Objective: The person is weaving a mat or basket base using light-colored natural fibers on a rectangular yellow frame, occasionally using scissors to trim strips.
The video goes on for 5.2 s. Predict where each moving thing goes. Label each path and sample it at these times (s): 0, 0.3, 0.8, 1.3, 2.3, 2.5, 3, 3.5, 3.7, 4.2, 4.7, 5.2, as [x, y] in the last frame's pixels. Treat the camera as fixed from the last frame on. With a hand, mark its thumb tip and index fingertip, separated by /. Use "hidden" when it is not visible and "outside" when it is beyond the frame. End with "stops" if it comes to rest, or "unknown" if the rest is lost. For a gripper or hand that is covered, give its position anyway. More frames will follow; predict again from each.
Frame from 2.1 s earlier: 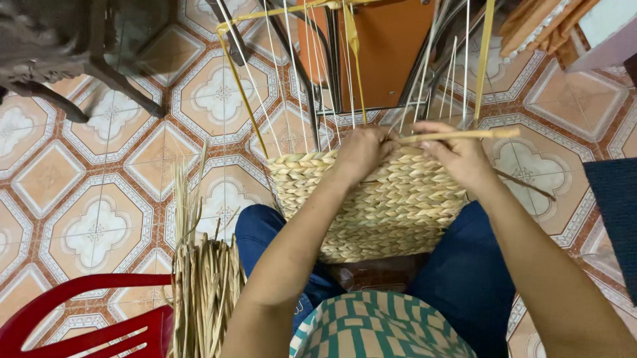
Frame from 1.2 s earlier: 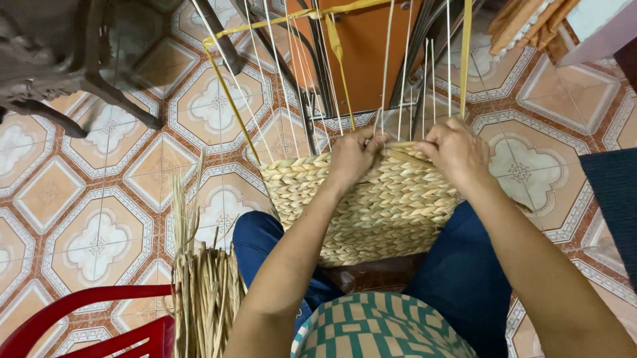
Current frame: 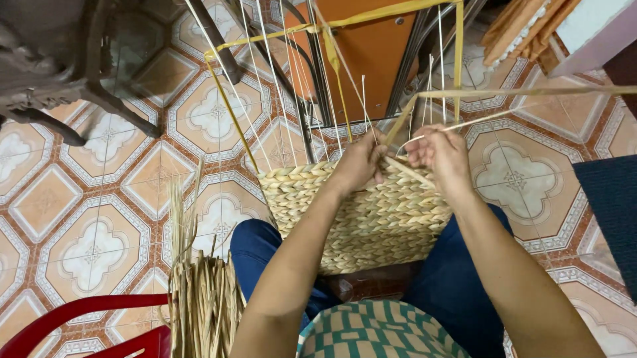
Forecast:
woven fiber panel on yellow frame: [358, 193] [357, 191] [359, 189] [358, 194] [358, 189] [361, 185] [362, 179] [362, 179] [362, 179] [362, 179] [353, 194] [348, 193]
short pale fiber strip: [410, 172] [423, 179] [423, 174] [434, 130] [428, 149] [434, 148] hidden hidden hidden [438, 148] [439, 151] hidden
long fiber strip with dark tip: [498, 92] [463, 148] [473, 161] [436, 167] [431, 169] [432, 169] [432, 169] [432, 169] [432, 169] [432, 169] [467, 203] [453, 168]
long tan fiber strip: hidden hidden hidden hidden hidden hidden hidden hidden [194, 296] [349, 204] [581, 212] [517, 186]
left hand: [386, 146]/[387, 148] [395, 150]/[398, 148] [381, 146]/[382, 146] [407, 151]/[397, 154] [408, 143]/[410, 139] [383, 156]/[386, 136] [192, 250]/[192, 245] [233, 283]/[206, 283] [214, 275]/[209, 275] [349, 202]/[345, 196] [400, 162]/[400, 155] [399, 160]/[397, 157]
right hand: [428, 134]/[417, 132] [421, 151]/[424, 130] [439, 147]/[450, 140] [446, 136]/[433, 129] [432, 152]/[447, 147] [441, 149]/[453, 146] unknown

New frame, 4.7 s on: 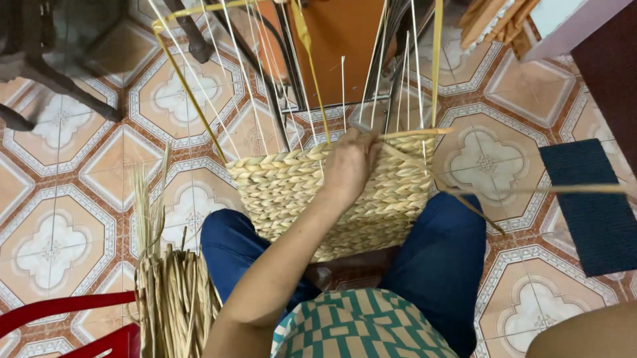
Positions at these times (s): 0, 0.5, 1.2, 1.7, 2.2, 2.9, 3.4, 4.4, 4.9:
long fiber strip with dark tip: [443, 184] [430, 151] [430, 147] [436, 102] [495, 94] [452, 126] [491, 131] [431, 163] [489, 146]
long tan fiber strip: [547, 189] [490, 166] [480, 148] [495, 177] [494, 218] [453, 207] [536, 91] [517, 175] [458, 161]
left hand: [379, 146]/[379, 138] [378, 144]/[375, 141] [379, 131]/[377, 129] [387, 138]/[378, 132] [386, 135]/[381, 140] [392, 137]/[387, 130] [406, 138]/[403, 131] [411, 128]/[413, 128] [405, 150]/[411, 125]
right hand: [590, 147]/[585, 145] [399, 142]/[401, 138] [396, 154]/[410, 146] [409, 136]/[403, 128] [416, 120]/[405, 116] [418, 145]/[435, 129] [421, 138]/[417, 127] [424, 143]/[431, 139] [434, 157]/[436, 149]

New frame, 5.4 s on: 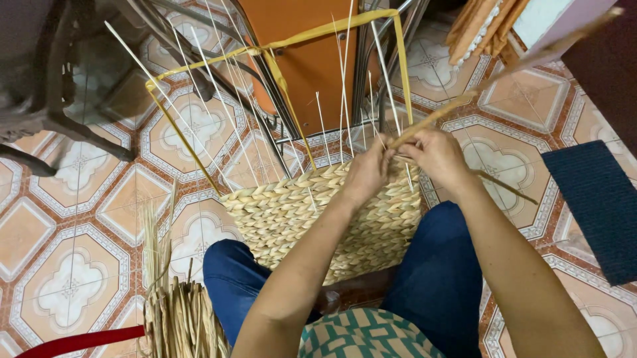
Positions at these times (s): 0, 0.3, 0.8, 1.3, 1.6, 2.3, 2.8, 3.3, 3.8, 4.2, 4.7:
long fiber strip with dark tip: [483, 175] [428, 171] [474, 160] [473, 151] [459, 157] [467, 169] [441, 163] [445, 166] [465, 172] [456, 168] [427, 139]
long tan fiber strip: [488, 85] [442, 110] [455, 194] [502, 174] [507, 90] [471, 82] [365, 83] [439, 105] [527, 122] [346, 79] [386, 84]
left hand: [393, 151]/[391, 151] [399, 146]/[397, 150] [403, 149]/[406, 145] [408, 161]/[405, 132] [412, 150]/[403, 150] [404, 143]/[401, 144] [407, 145]/[402, 145] [403, 136]/[403, 140] [413, 148]/[412, 134] [409, 147]/[410, 144] [410, 152]/[409, 138]
right hand: [404, 149]/[403, 143] [409, 155]/[406, 147] [426, 154]/[431, 149] [422, 161]/[420, 153] [439, 139]/[442, 137] [407, 134]/[396, 119] [423, 119]/[417, 117] [450, 115]/[447, 118] [542, 114]/[517, 127] [429, 158]/[427, 146] [417, 144]/[417, 136]

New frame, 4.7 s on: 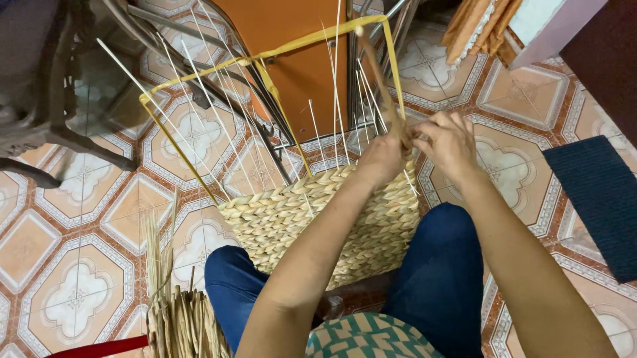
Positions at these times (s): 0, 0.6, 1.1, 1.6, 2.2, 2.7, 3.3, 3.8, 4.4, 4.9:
long fiber strip with dark tip: [423, 137] [373, 82] [377, 200] [437, 93] [388, 207] hidden hidden hidden hidden hidden
long tan fiber strip: [380, 85] [402, 123] [378, 177] [344, 173] [305, 169] [354, 161] [389, 99] [356, 115] [291, 146] [333, 110]
left hand: [407, 151]/[405, 137] [388, 130]/[390, 128] [400, 187]/[408, 177] [397, 146]/[397, 150] [373, 157]/[366, 154] [377, 167]/[373, 160] [385, 147]/[383, 147] [366, 159]/[357, 157] [375, 156]/[365, 137] [387, 163]/[387, 153]
right hand: [413, 143]/[413, 135] [408, 152]/[406, 144] [409, 151]/[402, 144] [414, 139]/[410, 134] [401, 141]/[398, 137] [397, 151]/[391, 137] [400, 142]/[398, 135] [393, 144]/[391, 140] [381, 152]/[376, 144] [388, 146]/[380, 140]

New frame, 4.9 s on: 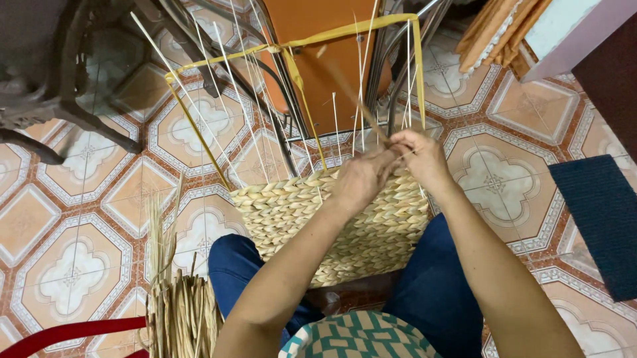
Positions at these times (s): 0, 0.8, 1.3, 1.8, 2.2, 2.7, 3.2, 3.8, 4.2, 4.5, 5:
long tan fiber strip: [358, 104] [376, 113] [386, 119] [367, 150] [351, 174] [325, 197] stops
left hand: [397, 164]/[398, 154] [364, 166]/[360, 164] [377, 151]/[378, 141] [351, 165]/[346, 158] [336, 184]/[337, 168] [243, 245]/[240, 231] [244, 246]/[244, 234] [347, 217]/[346, 198] [334, 217]/[339, 202] stops
right hand: [397, 148]/[390, 141] [388, 145]/[385, 137] [389, 150]/[387, 143] [379, 156]/[375, 149] [384, 150]/[382, 148] [396, 154]/[397, 137] [427, 161]/[426, 151] [427, 191]/[420, 189] [420, 221]/[414, 217] [412, 215]/[408, 209] [415, 205]/[413, 195]

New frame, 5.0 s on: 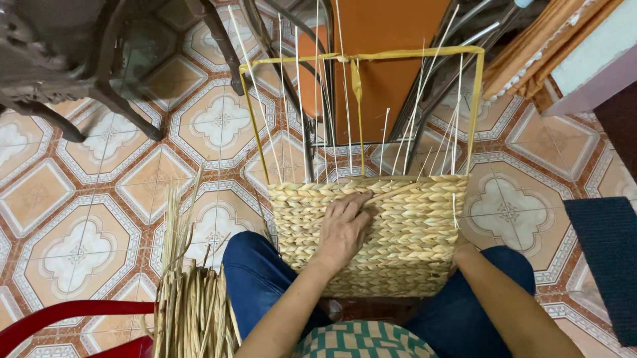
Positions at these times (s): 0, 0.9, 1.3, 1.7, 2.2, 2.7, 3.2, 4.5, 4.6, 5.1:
metal scissors: hidden [538, 149] [443, 122] [390, 85] [387, 80] [385, 79] [382, 84] hidden hidden hidden
thin white stick: [338, 20] [338, 20] outside outside outside outside outside [390, 167] stops
left hand: [367, 221]/[372, 211] [339, 114]/[331, 96] [341, 26]/[336, 23] [348, 24]/[348, 17] [352, 27]/[350, 18] [348, 29]/[347, 21] [340, 22]/[340, 16] [384, 219]/[386, 208] stops
right hand: [433, 224]/[432, 214] [511, 172]/[543, 144] [431, 162]/[456, 119] [386, 120]/[397, 80] [383, 113]/[396, 74] [383, 113]/[395, 76] [383, 114]/[387, 84] [434, 192]/[426, 187] [434, 192]/[426, 186] [442, 198]/[435, 193]

